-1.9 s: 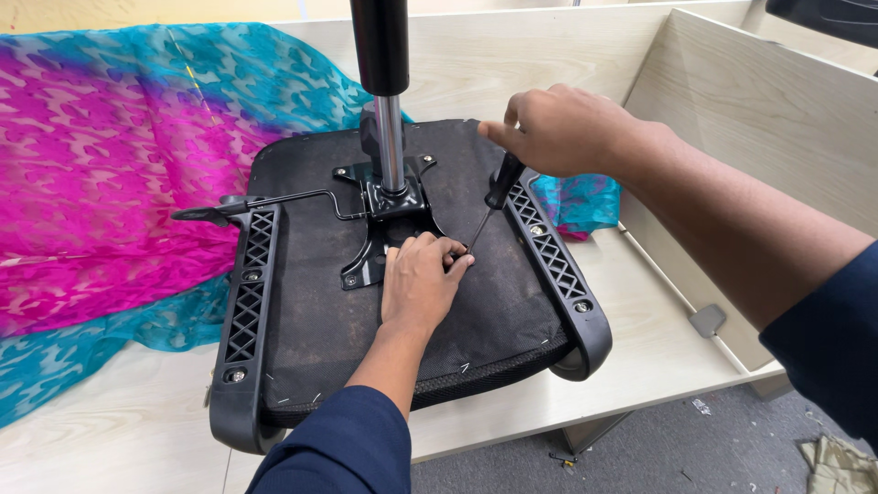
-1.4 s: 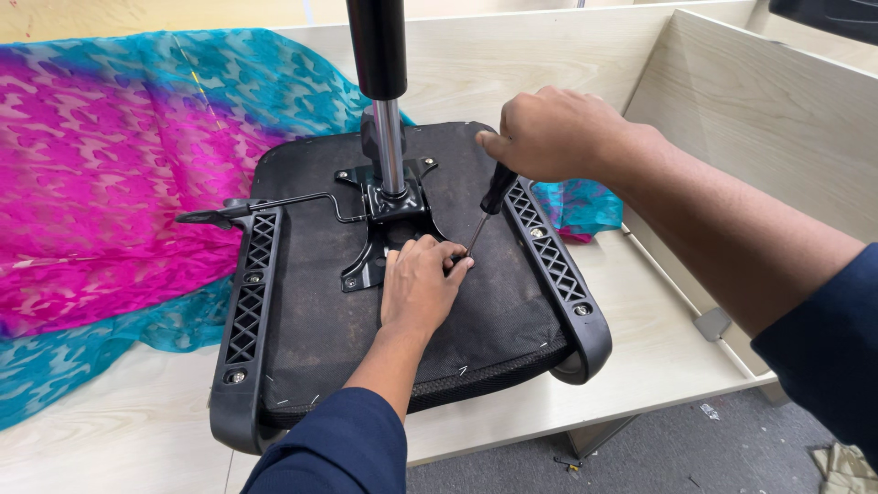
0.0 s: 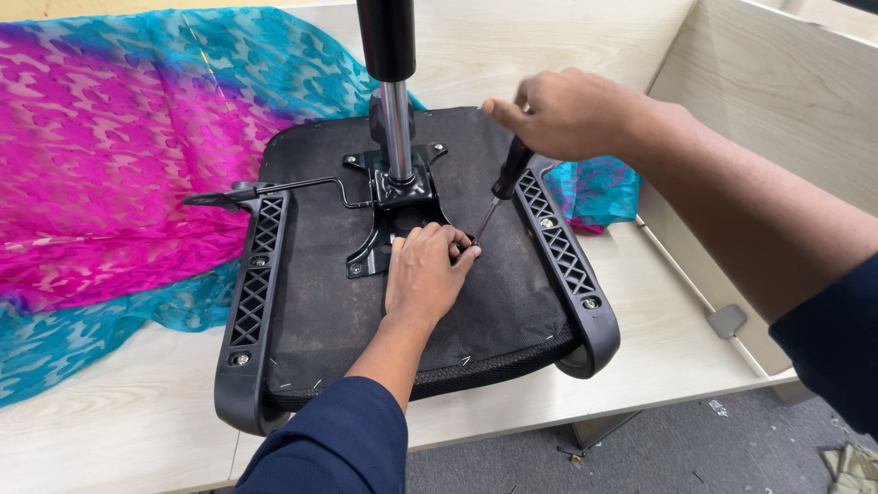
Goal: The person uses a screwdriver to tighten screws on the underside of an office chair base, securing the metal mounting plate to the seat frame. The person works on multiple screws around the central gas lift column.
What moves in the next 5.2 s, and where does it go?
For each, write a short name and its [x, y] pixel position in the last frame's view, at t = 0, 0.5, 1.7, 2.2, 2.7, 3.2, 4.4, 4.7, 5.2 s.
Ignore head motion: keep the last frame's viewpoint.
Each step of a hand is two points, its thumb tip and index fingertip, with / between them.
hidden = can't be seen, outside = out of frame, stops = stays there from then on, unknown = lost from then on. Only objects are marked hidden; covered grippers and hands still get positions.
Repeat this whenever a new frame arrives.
right hand: [497, 111]/[536, 114] [491, 116]/[519, 109] [481, 128]/[484, 104] [476, 128]/[488, 106] [485, 129]/[492, 120] [479, 125]/[496, 119] [472, 127]/[479, 75] [480, 116]/[517, 117] [479, 121]/[507, 115]

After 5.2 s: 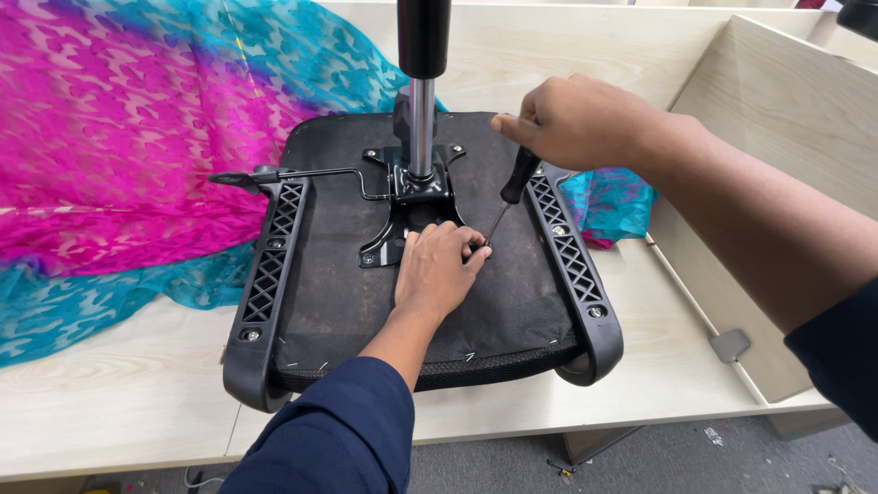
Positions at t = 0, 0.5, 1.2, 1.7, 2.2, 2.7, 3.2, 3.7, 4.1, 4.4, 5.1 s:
black-handled screwdriver: [516, 184] [521, 183] [507, 179] [505, 180] [509, 177] [522, 181] [512, 180] [513, 181] [504, 182] [493, 183] [514, 179]
right hand: [503, 125]/[530, 122] [512, 128]/[538, 126] [499, 143]/[502, 95] [492, 142]/[492, 90] [501, 137]/[501, 93] [512, 139]/[536, 126] [502, 124]/[525, 121] [503, 126]/[523, 115] [487, 122]/[530, 136] [477, 143]/[473, 108] [492, 120]/[524, 101]

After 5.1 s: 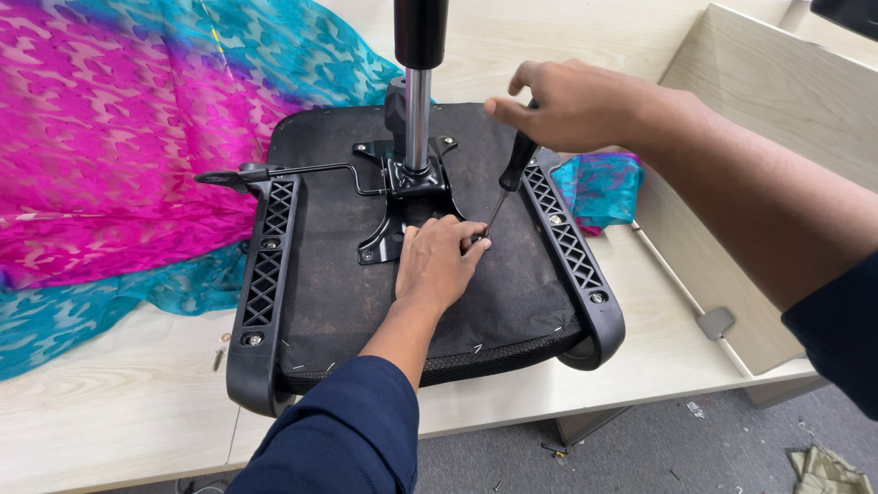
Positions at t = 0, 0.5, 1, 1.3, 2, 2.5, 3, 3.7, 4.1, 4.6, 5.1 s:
right hand: [493, 111]/[522, 90] [511, 110]/[535, 89] [512, 106]/[528, 98] [507, 125]/[511, 94] [511, 103]/[531, 97] [501, 100]/[525, 98] [509, 106]/[544, 114] [509, 128]/[517, 90] [487, 117]/[519, 121] [501, 117]/[525, 96] [510, 128]/[527, 94]

